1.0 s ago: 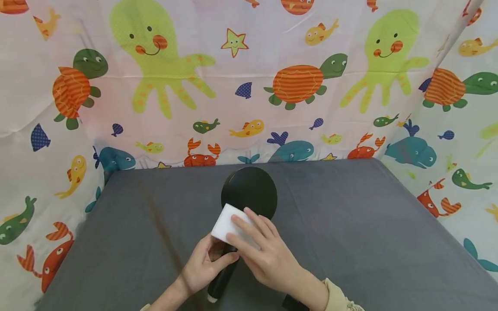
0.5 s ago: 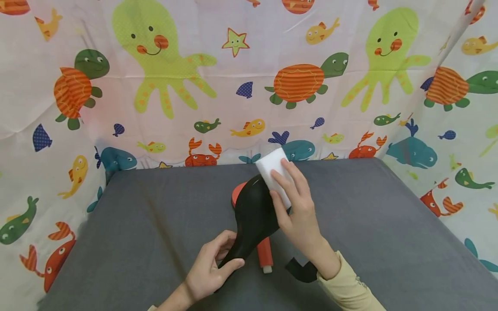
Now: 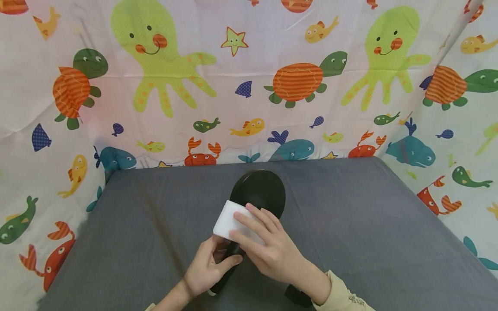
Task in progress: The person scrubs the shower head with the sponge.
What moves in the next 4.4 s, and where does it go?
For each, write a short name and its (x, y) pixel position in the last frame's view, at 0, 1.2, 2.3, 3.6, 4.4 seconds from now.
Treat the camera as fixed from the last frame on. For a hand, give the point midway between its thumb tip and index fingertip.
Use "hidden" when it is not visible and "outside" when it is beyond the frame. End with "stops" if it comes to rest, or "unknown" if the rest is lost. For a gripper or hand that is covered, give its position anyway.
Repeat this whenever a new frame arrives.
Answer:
black shower head: (254, 200) (251, 222) stops
white sponge: (233, 221) (281, 170) (285, 179) (286, 176) (298, 183)
left hand: (244, 243) (246, 242) (248, 232) stops
right hand: (242, 235) (280, 183) (284, 192) (288, 188) (299, 186)

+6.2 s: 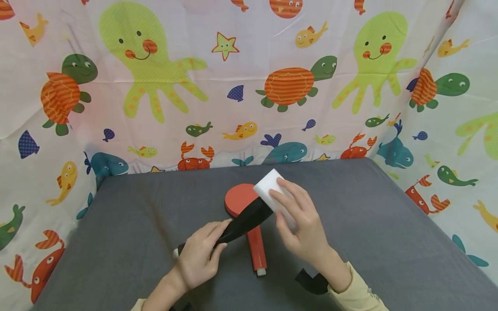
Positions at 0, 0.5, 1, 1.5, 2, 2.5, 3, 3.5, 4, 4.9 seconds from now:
white sponge: (272, 191) (290, 188) (248, 212) (255, 203) (264, 198) (298, 184) (285, 223) (269, 202) (259, 199) (259, 204)
left hand: (232, 231) (232, 230) (232, 230) (231, 230) (232, 229) (235, 229) (242, 231) (247, 233) stops
right hand: (279, 199) (295, 187) (253, 224) (257, 218) (264, 213) (300, 187) (291, 199) (270, 209) (259, 218) (261, 216)

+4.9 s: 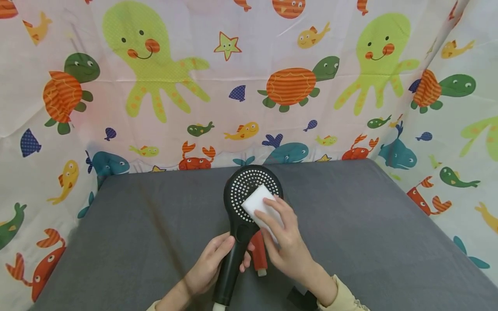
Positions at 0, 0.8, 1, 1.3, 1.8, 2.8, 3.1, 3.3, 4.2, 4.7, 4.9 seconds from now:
black shower head: (244, 225) (247, 230) (245, 234) (255, 241) (243, 230) (237, 221) (230, 214) (223, 207) (218, 208) (218, 209) (213, 209)
white sponge: (260, 206) (275, 197) (252, 211) (262, 182) (258, 214) (253, 208) (243, 234) (235, 258) (228, 272) (232, 232) (228, 261)
left hand: (245, 238) (248, 243) (251, 244) (257, 251) (249, 241) (241, 227) (233, 218) (226, 213) (220, 211) stops
right hand: (262, 218) (270, 208) (255, 223) (262, 197) (261, 224) (253, 219) (245, 246) (241, 267) (236, 280) (234, 246) (235, 273)

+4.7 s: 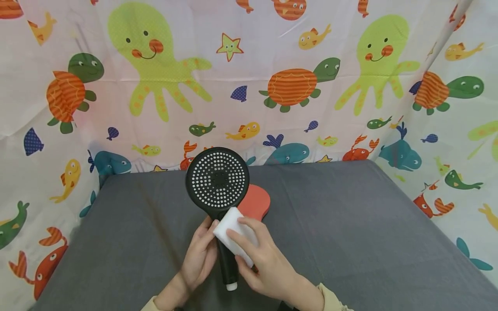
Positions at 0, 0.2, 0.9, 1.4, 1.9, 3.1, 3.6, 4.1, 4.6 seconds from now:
black shower head: (219, 208) (214, 208) (216, 211) (230, 216) (230, 218) (214, 210) (216, 205) (214, 206) (218, 208)
white sponge: (233, 231) (229, 260) (240, 244) (255, 226) (248, 239) (232, 247) (228, 233) (226, 236) (227, 237)
left hand: (223, 211) (220, 209) (227, 219) (237, 226) (237, 225) (225, 214) (224, 214) (224, 215) (225, 220)
right hand: (235, 245) (236, 271) (242, 245) (256, 226) (249, 241) (233, 255) (227, 243) (231, 245) (231, 247)

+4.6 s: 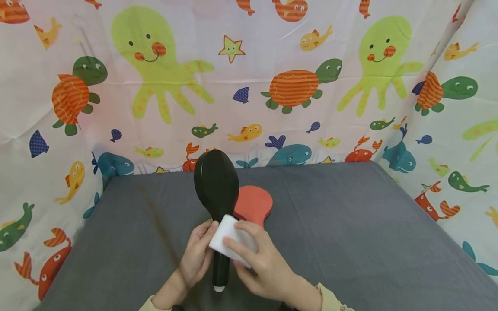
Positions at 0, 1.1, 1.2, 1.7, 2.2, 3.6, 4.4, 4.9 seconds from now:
black shower head: (220, 209) (206, 206) (208, 205) (216, 210) (218, 210) (218, 207) (214, 205) (211, 205)
white sponge: (230, 238) (226, 264) (224, 259) (222, 246) (240, 218) (234, 251) (233, 226) (226, 244)
left hand: (227, 221) (212, 205) (214, 206) (216, 211) (228, 216) (221, 214) (218, 211) (212, 206)
right hand: (233, 249) (232, 272) (230, 267) (226, 257) (239, 229) (235, 250) (235, 230) (226, 251)

